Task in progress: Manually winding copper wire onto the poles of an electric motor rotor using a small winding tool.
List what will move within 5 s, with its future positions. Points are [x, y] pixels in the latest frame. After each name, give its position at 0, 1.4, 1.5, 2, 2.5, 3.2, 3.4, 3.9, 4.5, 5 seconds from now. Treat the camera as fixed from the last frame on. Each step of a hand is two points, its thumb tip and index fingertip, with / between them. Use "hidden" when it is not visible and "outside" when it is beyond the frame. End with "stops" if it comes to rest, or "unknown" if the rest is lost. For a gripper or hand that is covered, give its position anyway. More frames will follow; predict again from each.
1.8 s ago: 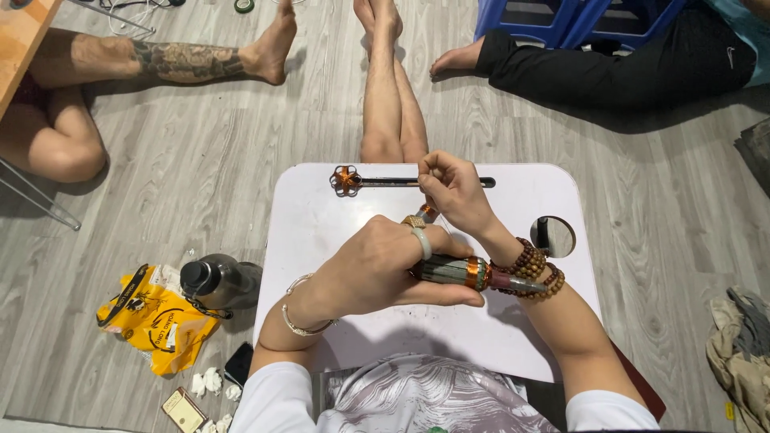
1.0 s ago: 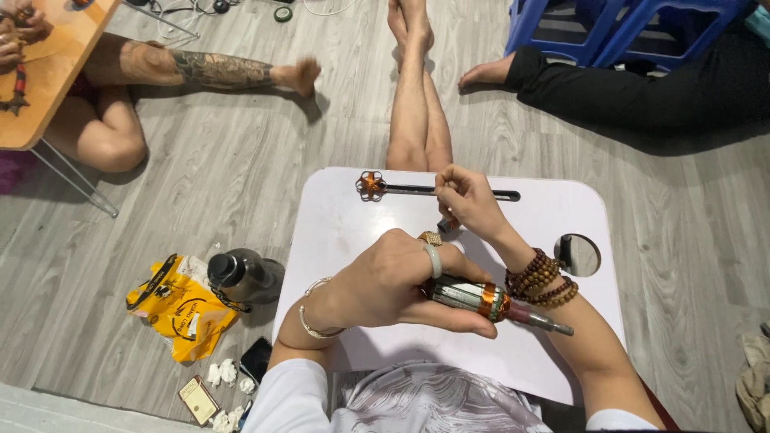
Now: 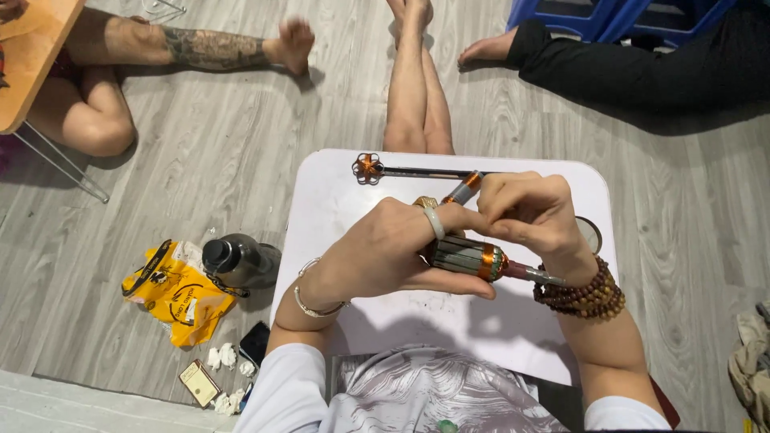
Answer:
motor rotor with copper windings: [474, 259] [495, 223] [494, 222] [491, 211] [493, 203] [490, 210] [488, 210] [489, 212] [484, 213] [480, 211]
left hand: [486, 291]/[488, 232] [492, 237]/[501, 192] [489, 234]/[501, 190] [487, 222]/[491, 179] [479, 203]/[494, 186] [488, 225]/[482, 189] [481, 225]/[472, 195] [485, 230]/[475, 200] [479, 220]/[484, 185] [483, 214]/[482, 182]
right hand: [487, 232]/[488, 229] [509, 241]/[507, 199] [509, 240]/[506, 200] [507, 226]/[509, 188] [510, 216]/[514, 183] [503, 229]/[500, 185] [500, 227]/[496, 186] [501, 229]/[501, 187] [494, 227]/[502, 194] [490, 225]/[500, 193]

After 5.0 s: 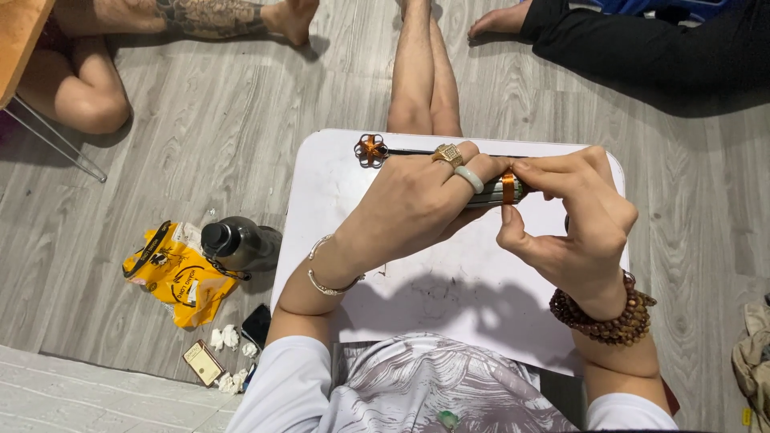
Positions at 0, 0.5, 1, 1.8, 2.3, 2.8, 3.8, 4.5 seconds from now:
motor rotor with copper windings: [496, 190] [505, 190] [503, 183] [502, 196] [504, 196] [498, 188] [514, 188] [495, 206]
left hand: [498, 194]/[500, 159] [491, 182]/[518, 155] [490, 177]/[508, 151] [500, 201]/[513, 162] [498, 201]/[518, 161] [499, 207]/[508, 149] [521, 199]/[522, 155] [504, 223]/[510, 177]
right hand: [505, 205]/[518, 171] [508, 201]/[525, 176] [761, 215]/[742, 173] [506, 221]/[523, 174] [510, 211]/[526, 174] [515, 214]/[531, 156] [527, 209]/[536, 158] [534, 166]/[539, 162]

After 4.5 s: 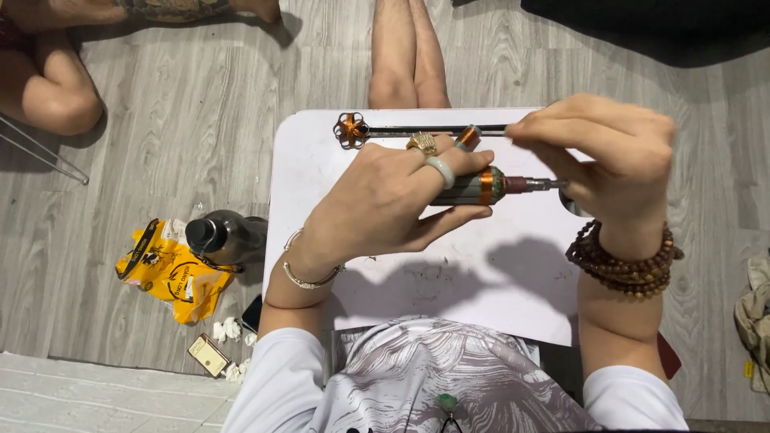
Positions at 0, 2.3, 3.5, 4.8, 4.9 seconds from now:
motor rotor with copper windings: [472, 186] [429, 187] [445, 206] [434, 211] [438, 218]
left hand: [483, 204]/[484, 155] [443, 212]/[424, 175] [451, 226]/[451, 180] [451, 230]/[441, 189] [453, 239]/[436, 202]

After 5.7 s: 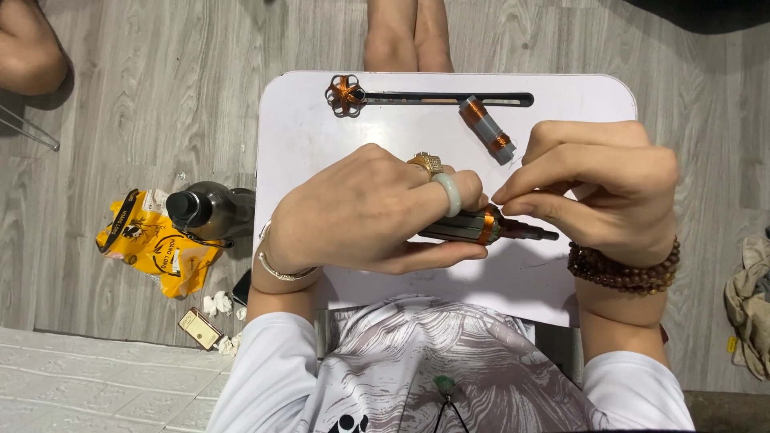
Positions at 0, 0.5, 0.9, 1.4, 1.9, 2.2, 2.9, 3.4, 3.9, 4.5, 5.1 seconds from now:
motor rotor with copper windings: [467, 224] [472, 221] [464, 172] [455, 98] [473, 139] [471, 153] [486, 203] [494, 231] [458, 119] [475, 122] [479, 138]
left hand: [482, 249]/[462, 206] [484, 252]/[470, 204] [465, 203]/[485, 143] [463, 135]/[467, 57] [464, 167]/[478, 104] [472, 175]/[482, 120] [482, 223]/[486, 177] [486, 236]/[495, 206] [463, 151]/[476, 74] [464, 149]/[483, 75] [466, 164]/[480, 103]
right hand: [503, 216]/[512, 199] [492, 190]/[499, 182] [486, 152]/[484, 134] [470, 143]/[478, 140] [496, 145]/[502, 148] [489, 149]/[504, 155] [502, 175]/[517, 168] [511, 197]/[520, 194] [482, 146]/[485, 132] [497, 148]/[503, 146] [499, 149]/[512, 160]

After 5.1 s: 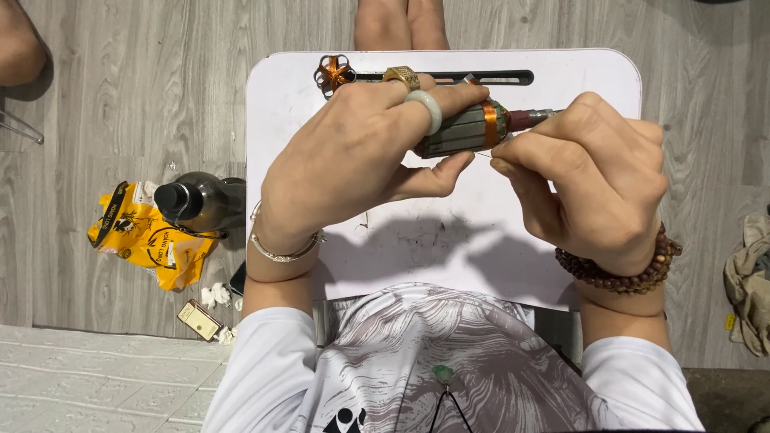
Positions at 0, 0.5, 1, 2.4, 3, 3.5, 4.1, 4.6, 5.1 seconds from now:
motor rotor with copper windings: [469, 127] [471, 161] [483, 193] [444, 63] [455, 119] [461, 141] [473, 174] [489, 209] [448, 85]
left hand: [457, 154]/[470, 91] [465, 180]/[479, 120] [484, 212]/[487, 152] [454, 103]/[454, 14] [458, 144]/[470, 88] [468, 156]/[474, 112] [476, 190]/[476, 148] [484, 212]/[506, 169] [473, 123]/[476, 38]
right hand: [491, 138]/[505, 149] [487, 150]/[506, 154] [504, 161]/[519, 151] [480, 108]/[483, 108] [484, 104]/[494, 106] [488, 112]/[499, 110] [489, 145]/[497, 138] [497, 163]/[507, 163] [477, 115]/[471, 98]

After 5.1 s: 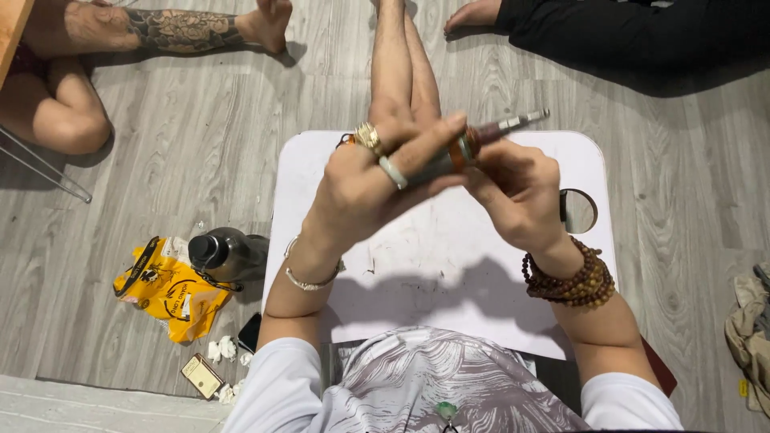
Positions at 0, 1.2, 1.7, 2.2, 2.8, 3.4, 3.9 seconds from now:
motor rotor with copper windings: [443, 156] [458, 179] [457, 191] [464, 199] [477, 223] [485, 225] [488, 241]
left hand: [463, 184]/[460, 126] [454, 197]/[469, 144] [460, 204]/[472, 161] [463, 209]/[472, 165] [471, 228]/[475, 198] [473, 221]/[488, 204] [482, 240]/[489, 223]
right hand: [468, 181]/[461, 167] [479, 182]/[483, 178] [480, 186]/[483, 180] [486, 187]/[492, 184] [488, 201]/[493, 193] [499, 206]/[501, 202] [505, 215]/[509, 213]

